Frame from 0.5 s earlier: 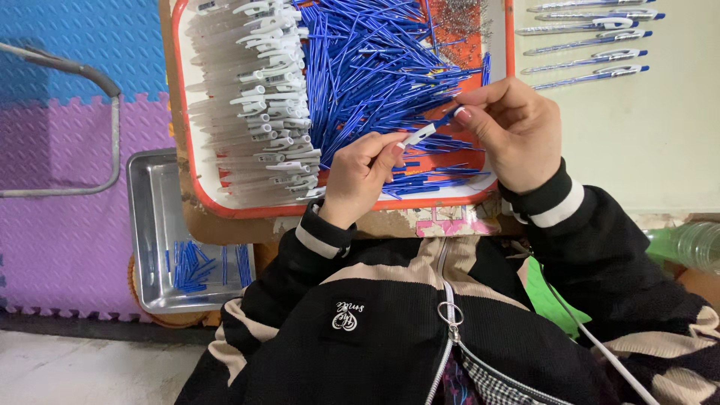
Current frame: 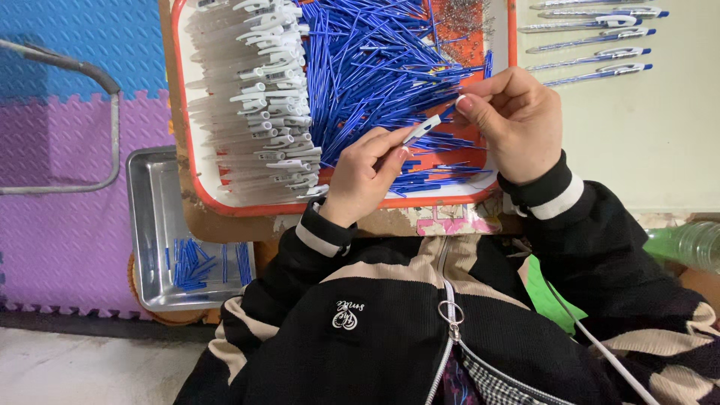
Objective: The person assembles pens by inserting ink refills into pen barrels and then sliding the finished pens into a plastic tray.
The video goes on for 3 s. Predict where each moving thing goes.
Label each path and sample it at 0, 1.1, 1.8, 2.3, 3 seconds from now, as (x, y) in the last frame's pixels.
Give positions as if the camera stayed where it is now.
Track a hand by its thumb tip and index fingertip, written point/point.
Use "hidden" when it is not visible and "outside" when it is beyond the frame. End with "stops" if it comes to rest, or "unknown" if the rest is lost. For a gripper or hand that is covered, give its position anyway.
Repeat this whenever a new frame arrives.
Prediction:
right hand: (460, 97)/(469, 95) (448, 110)/(450, 109) (445, 109)/(444, 99) (446, 108)/(451, 105) (455, 105)/(452, 98)

